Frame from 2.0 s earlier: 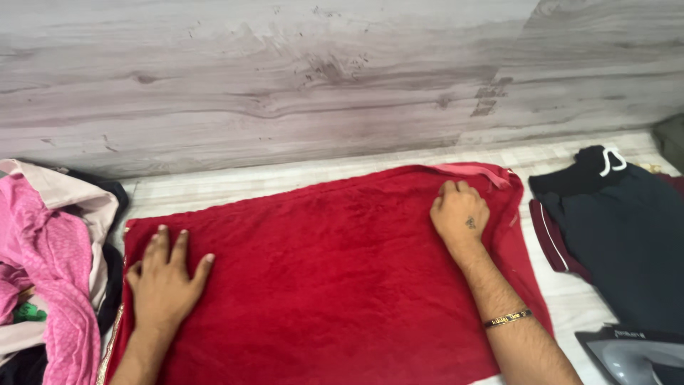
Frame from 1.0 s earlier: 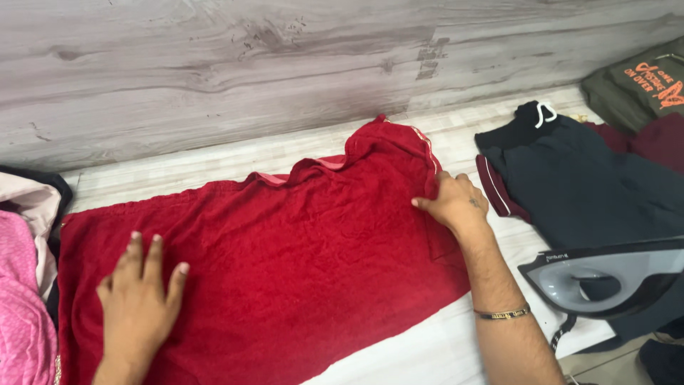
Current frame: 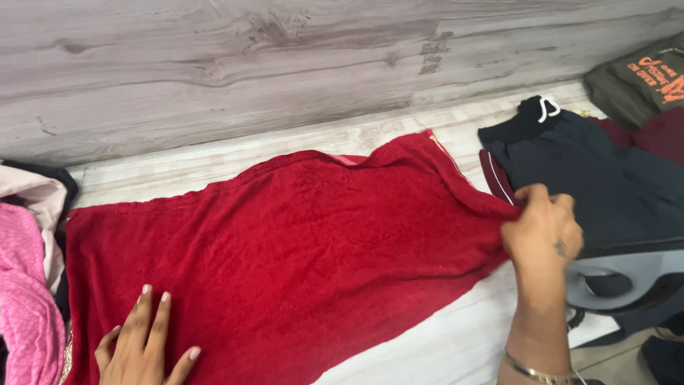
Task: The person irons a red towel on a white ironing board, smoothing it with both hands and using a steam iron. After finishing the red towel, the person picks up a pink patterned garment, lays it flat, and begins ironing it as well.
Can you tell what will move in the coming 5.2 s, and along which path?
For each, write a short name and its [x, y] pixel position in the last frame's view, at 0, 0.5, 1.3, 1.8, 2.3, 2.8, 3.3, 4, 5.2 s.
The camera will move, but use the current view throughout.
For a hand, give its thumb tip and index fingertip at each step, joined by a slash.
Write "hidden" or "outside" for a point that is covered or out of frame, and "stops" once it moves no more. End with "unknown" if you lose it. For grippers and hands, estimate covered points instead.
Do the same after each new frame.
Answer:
grey and black iron: [618, 278] [618, 278] [618, 278] [618, 278] [618, 278] [618, 278] [605, 256] [347, 243] [360, 214]
left hand: [196, 347]/[161, 296] [213, 317]/[194, 278] [156, 235]/[123, 214] [171, 234]/[129, 207] [191, 291]/[151, 255] [371, 309]/[356, 254] [377, 321]/[357, 261] [282, 285]/[254, 243] [284, 284]/[251, 238]
right hand: [522, 217]/[523, 189] [394, 179]/[396, 176] [386, 163]/[405, 139] [397, 170]/[427, 148] [400, 190]/[433, 157] [666, 326]/outside [609, 266]/[634, 267] [358, 245]/[355, 208] [365, 215]/[371, 181]

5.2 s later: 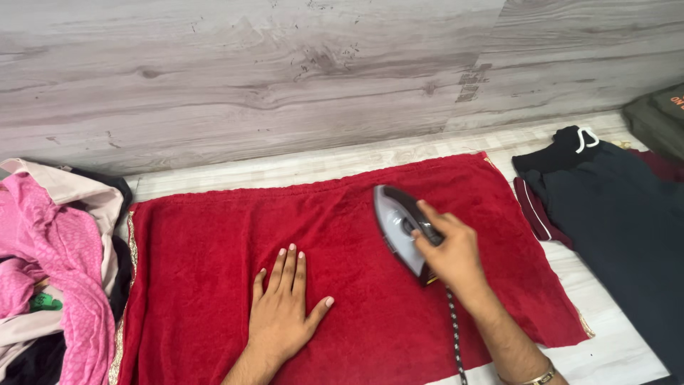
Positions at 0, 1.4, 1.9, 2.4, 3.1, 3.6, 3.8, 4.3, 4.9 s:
grey and black iron: [406, 233] [471, 193] [403, 314] [548, 296] [277, 288] [285, 301] [320, 305] [215, 295] [147, 268]
left hand: [329, 298]/[300, 251] [285, 223]/[266, 197] [311, 341]/[278, 296] [323, 349]/[294, 304] [261, 305]/[255, 293] [291, 305]/[273, 284] [324, 300]/[310, 283] [205, 274]/[205, 271] [136, 245]/[144, 249]
right hand: [413, 235]/[419, 202] [474, 193]/[491, 163] [421, 330]/[425, 286] [552, 297]/[579, 269] [274, 332]/[279, 279] [336, 279]/[339, 240] [358, 265]/[358, 222] [379, 259]/[375, 220] [380, 252]/[379, 215]

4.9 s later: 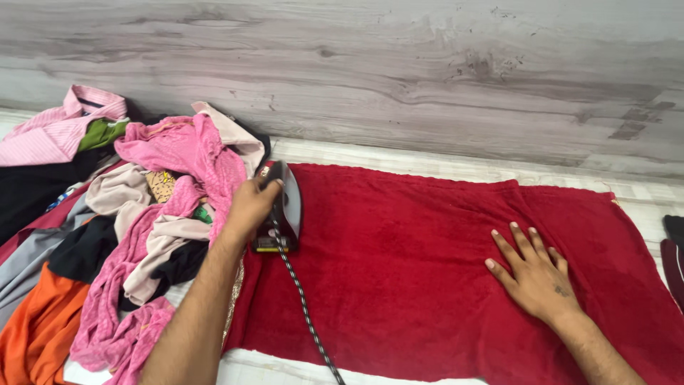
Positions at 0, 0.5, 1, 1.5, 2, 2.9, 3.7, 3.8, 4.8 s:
red towel with gold trim: [444, 273] [444, 273] [447, 270] [456, 269] [456, 269] [456, 269] [442, 239] [436, 242] [441, 250]
grey and black iron: [278, 205] [313, 237] [268, 293] [350, 275] [485, 351] outside outside outside outside
left hand: [280, 183]/[281, 189] [314, 211]/[310, 214] [262, 269]/[261, 266] [361, 303]/[352, 265] [408, 318]/[383, 268] [467, 361]/[471, 315] [430, 296]/[438, 280] [430, 297]/[439, 282] [300, 331]/[292, 309]
right hand: [484, 263]/[493, 227] [357, 240]/[362, 207] [374, 240]/[376, 210] [365, 296]/[367, 256] [483, 343]/[497, 293] outside outside outside outside

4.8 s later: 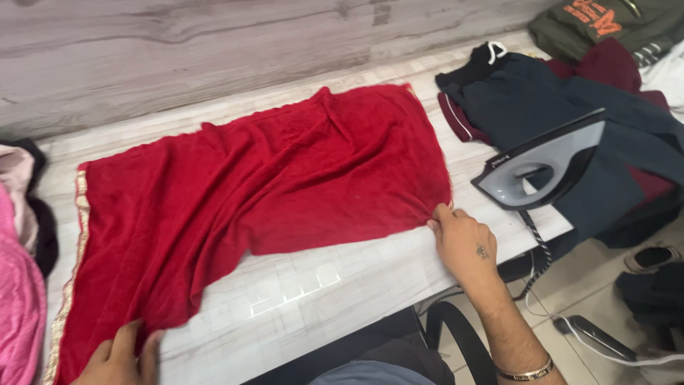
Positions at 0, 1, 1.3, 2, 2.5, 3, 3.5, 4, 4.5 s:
red towel with gold trim: [256, 187] [473, 43] outside [337, 68] stops
pink patterned pants: [17, 305] [17, 305] [17, 305] [17, 305] [17, 305] [79, 212] [10, 231] [219, 223] [241, 221]

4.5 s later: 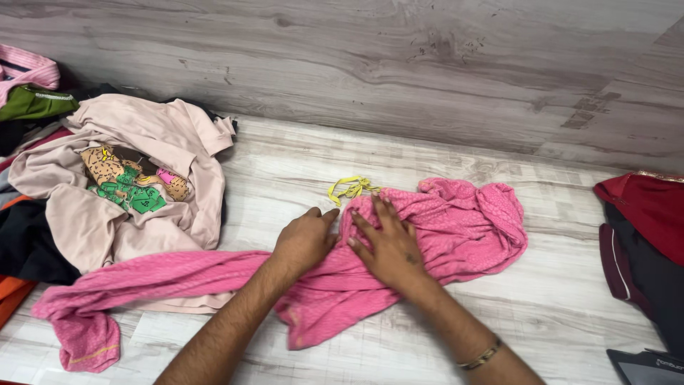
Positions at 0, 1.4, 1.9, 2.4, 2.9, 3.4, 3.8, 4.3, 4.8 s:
pink patterned pants: [374, 251] [438, 216] [434, 231] [379, 167] [372, 136] [366, 178] [343, 180] [411, 73] [408, 184]
left hand: [335, 236]/[334, 212] [386, 231]/[391, 210] [343, 203]/[338, 180] [205, 96]/[211, 88] [153, 21]/[176, 42] [226, 31]/[233, 35] [177, 37]/[171, 14] outside [230, 197]/[224, 175]
right hand: [350, 241]/[354, 212] [403, 278]/[419, 242] [551, 200]/[538, 167] [581, 184]/[590, 161] [672, 152]/outside [546, 152]/[553, 164] [445, 225]/[447, 209] outside [635, 243]/[650, 231]

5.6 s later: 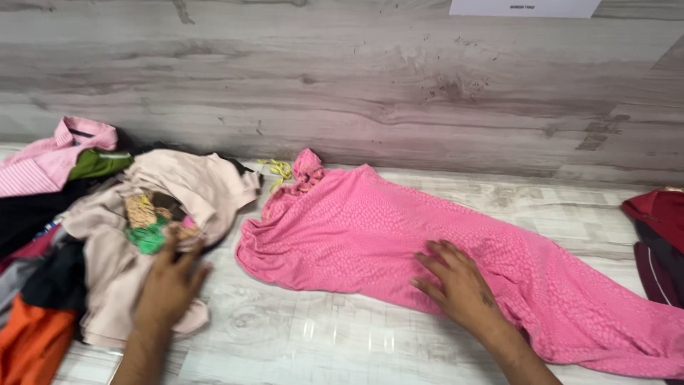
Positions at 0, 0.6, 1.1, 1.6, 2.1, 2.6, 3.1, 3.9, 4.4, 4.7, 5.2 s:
pink patterned pants: [417, 235] [412, 236] [411, 238] [386, 235] [381, 216] [400, 97] [357, 251] [363, 276] [377, 289] [389, 303] [388, 326]
beige cartoon-print T-shirt: [155, 225] [127, 222] stops
left hand: [207, 263]/[198, 235] [284, 268]/[273, 248] [273, 283]/[271, 255] [234, 232]/[216, 207] [197, 185]/[222, 193] [144, 71]/[176, 78] [161, 220]/[182, 213] [170, 279]/[162, 246] [314, 305]/[284, 256] [311, 350]/[283, 291] [307, 356]/[284, 305]
right hand: [408, 283]/[410, 252] [404, 288]/[402, 258] [476, 279]/[477, 277] [535, 261]/[523, 235] [570, 212]/[568, 210] [680, 138]/outside [544, 340]/[532, 318] [517, 326]/[516, 296] [544, 307]/[573, 283] [542, 330]/[575, 300] [579, 325]/[591, 304]

